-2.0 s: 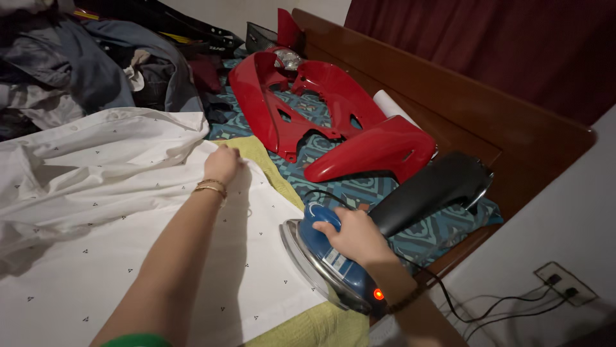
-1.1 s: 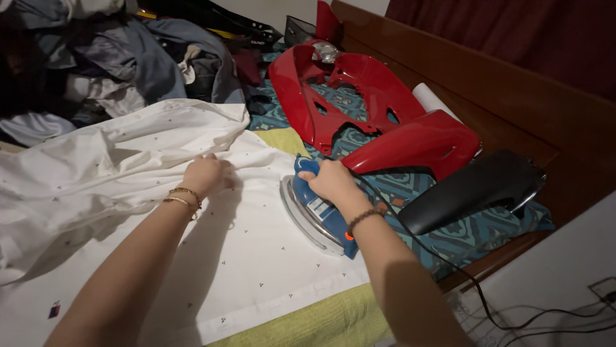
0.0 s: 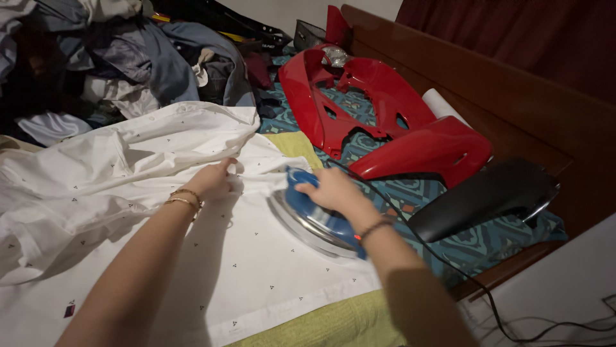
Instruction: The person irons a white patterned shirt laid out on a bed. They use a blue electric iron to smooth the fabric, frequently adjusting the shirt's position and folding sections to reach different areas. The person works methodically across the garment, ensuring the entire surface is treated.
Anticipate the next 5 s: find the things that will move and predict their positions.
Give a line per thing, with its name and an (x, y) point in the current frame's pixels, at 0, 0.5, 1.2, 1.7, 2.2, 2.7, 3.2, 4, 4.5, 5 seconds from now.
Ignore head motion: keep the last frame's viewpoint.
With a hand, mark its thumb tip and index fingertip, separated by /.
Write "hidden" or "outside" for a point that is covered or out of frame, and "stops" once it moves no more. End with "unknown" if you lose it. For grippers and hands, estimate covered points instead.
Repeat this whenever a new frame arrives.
blue electric iron: (316, 216) (354, 232) (336, 208) (364, 246) (356, 244) (307, 210) (334, 251) (319, 255) (268, 225) (273, 258)
white patterned shirt: (154, 214) (170, 217) (160, 213) (154, 217) (142, 214) (127, 230) (118, 231) (118, 235) (112, 234) (108, 243)
left hand: (234, 187)/(236, 163) (207, 194)/(217, 163) (240, 283)/(250, 239) (251, 286)/(261, 245) (232, 273)/(237, 232) (229, 268)/(228, 231) (220, 236)/(209, 205) (214, 235)/(200, 204) (190, 225)/(173, 198) (165, 238)/(151, 204)
right hand: (297, 189)/(312, 180) (336, 199)/(353, 192) (324, 172)/(343, 169) (349, 209)/(369, 207) (340, 215)/(355, 205) (292, 176)/(313, 174) (315, 215)/(334, 212) (296, 219)/(322, 214) (244, 192)/(269, 190) (246, 220)/(275, 216)

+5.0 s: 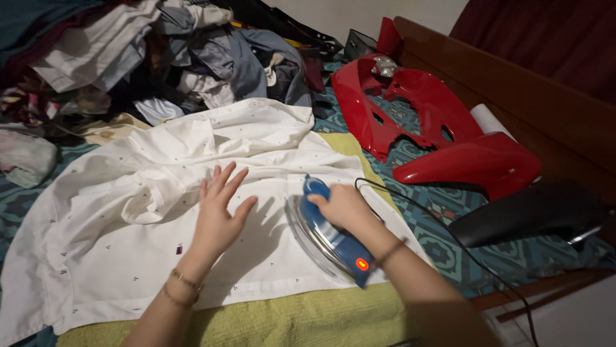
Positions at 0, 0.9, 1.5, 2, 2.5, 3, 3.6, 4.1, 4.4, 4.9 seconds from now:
blue electric iron: (329, 233) (309, 239) (284, 240) (267, 220) (256, 247) (232, 244) (293, 261) (388, 259) (359, 213) (365, 220)
white patterned shirt: (217, 198) (206, 204) (207, 207) (218, 207) (200, 209) (200, 198) (216, 205) (208, 200) (216, 197) (215, 195)
left hand: (255, 200)/(247, 173) (186, 229)/(170, 203) (190, 235)/(176, 205) (183, 232)/(161, 204) (114, 230)/(91, 202) (84, 253)/(88, 237) (140, 252)/(129, 229) (215, 248)/(206, 222) (213, 250)/(203, 231) (238, 237)/(232, 209)
right hand: (310, 198)/(332, 199) (287, 206)/(312, 208) (260, 208)/(282, 213) (244, 184)/(270, 187) (229, 222)/(251, 215) (208, 226)/(226, 215) (268, 240)/(285, 233) (373, 218)/(393, 216) (348, 178)/(367, 180) (352, 183)/(374, 187)

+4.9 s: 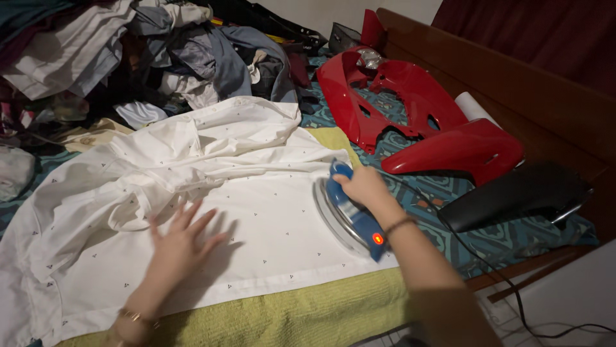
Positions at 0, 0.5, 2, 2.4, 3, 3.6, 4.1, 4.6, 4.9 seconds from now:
blue electric iron: (350, 212) (329, 203) (263, 189) (336, 187) (260, 200) (218, 209) (198, 231) (154, 256) (186, 259)
white patterned shirt: (197, 198) (203, 203) (200, 203) (202, 202) (194, 207) (169, 211) (169, 211) (201, 213) (186, 204)
left hand: (223, 238)/(215, 210) (162, 233)/(156, 215) (166, 229)/(155, 207) (167, 230)/(159, 210) (127, 231)/(109, 213) (66, 247)/(41, 233) (45, 251)/(41, 240) (40, 292)/(16, 270) (51, 283)/(25, 263)
right hand: (335, 177)/(358, 179) (316, 174)/(320, 176) (238, 156)/(257, 168) (323, 154)/(335, 163) (238, 170)/(251, 174) (189, 179)/(209, 183) (167, 202)/(180, 201) (108, 227)/(129, 225) (144, 223)/(177, 229)

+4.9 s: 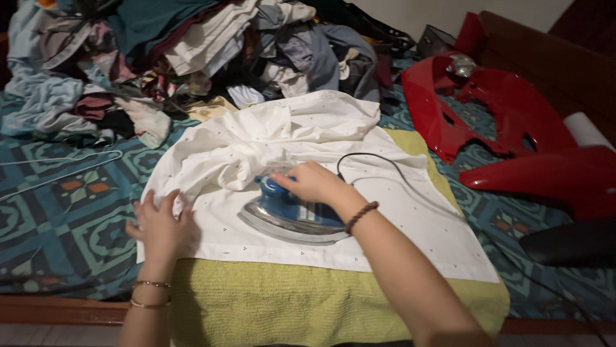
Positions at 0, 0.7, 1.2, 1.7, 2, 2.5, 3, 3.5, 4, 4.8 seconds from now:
blue electric iron: (294, 214) (376, 230) (478, 247) (420, 224) (463, 232) (589, 181) outside (538, 173) (541, 176) (543, 184)
white patterned shirt: (284, 173) (294, 175) (291, 175) (288, 173) (287, 168) (319, 170) stops
left hand: (191, 210)/(178, 192) (242, 193)/(234, 175) (300, 209)/(298, 196) (304, 216)/(302, 197) (304, 213)/(302, 198) (421, 207)/(421, 176) (470, 209)/(472, 188) (464, 206)/(467, 186) (463, 205)/(465, 185) (350, 211)/(350, 200)
right hand: (272, 178)/(288, 189) (357, 198)/(370, 210) (473, 207)/(478, 220) (411, 190)/(420, 204) (461, 188)/(467, 205) outside/(615, 192) outside (549, 177)/(552, 185) (551, 192)/(570, 194) (386, 218)/(394, 206)

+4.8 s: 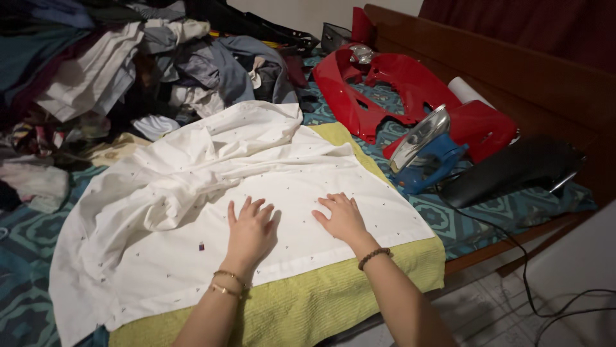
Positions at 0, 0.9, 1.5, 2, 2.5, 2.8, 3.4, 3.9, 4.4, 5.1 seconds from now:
white patterned shirt: (226, 202) (226, 202) (226, 202) (229, 195) (240, 198) (256, 202) (265, 232) (263, 229) (260, 244) (266, 261)
left hand: (274, 219)/(273, 208) (278, 220)/(275, 201) (261, 209)/(258, 200) (180, 201)/(161, 170) (171, 202)/(166, 183) (160, 243)/(159, 223) (162, 224)/(129, 205) (164, 236)/(138, 235) (101, 255)/(92, 245) (168, 238)/(168, 226)
right hand: (314, 215)/(320, 201) (310, 211)/(320, 196) (324, 199)/(328, 184) (332, 173)/(339, 159) (337, 162)/(343, 149) (367, 155)/(360, 151) (349, 168)/(346, 153) (360, 185)/(359, 173) (416, 218)/(395, 203) (324, 192)/(321, 175)

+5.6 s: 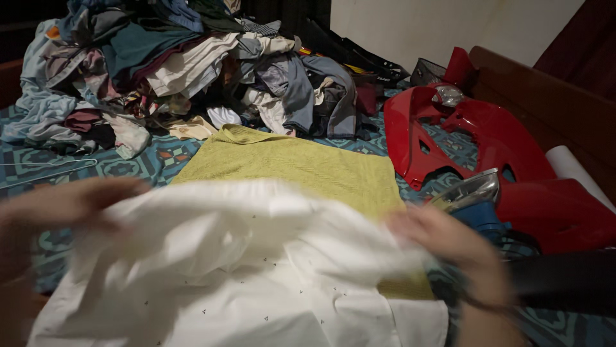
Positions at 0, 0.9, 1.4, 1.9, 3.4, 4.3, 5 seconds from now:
white patterned shirt: (250, 270) (265, 268) (267, 238) (274, 239) (291, 234) (300, 248) (260, 263)
left hand: (140, 224)/(155, 201) (170, 207)/(165, 192) (182, 152)/(168, 148) (208, 172)/(191, 166) (382, 200)/(380, 197) (365, 200)/(369, 188) (170, 215)/(147, 192)
right hand: (399, 230)/(390, 229) (379, 210)/(386, 205) (392, 177)/(396, 176) (380, 198)/(381, 191) (407, 284)/(410, 282) (421, 281)/(427, 265) (256, 312)/(226, 266)

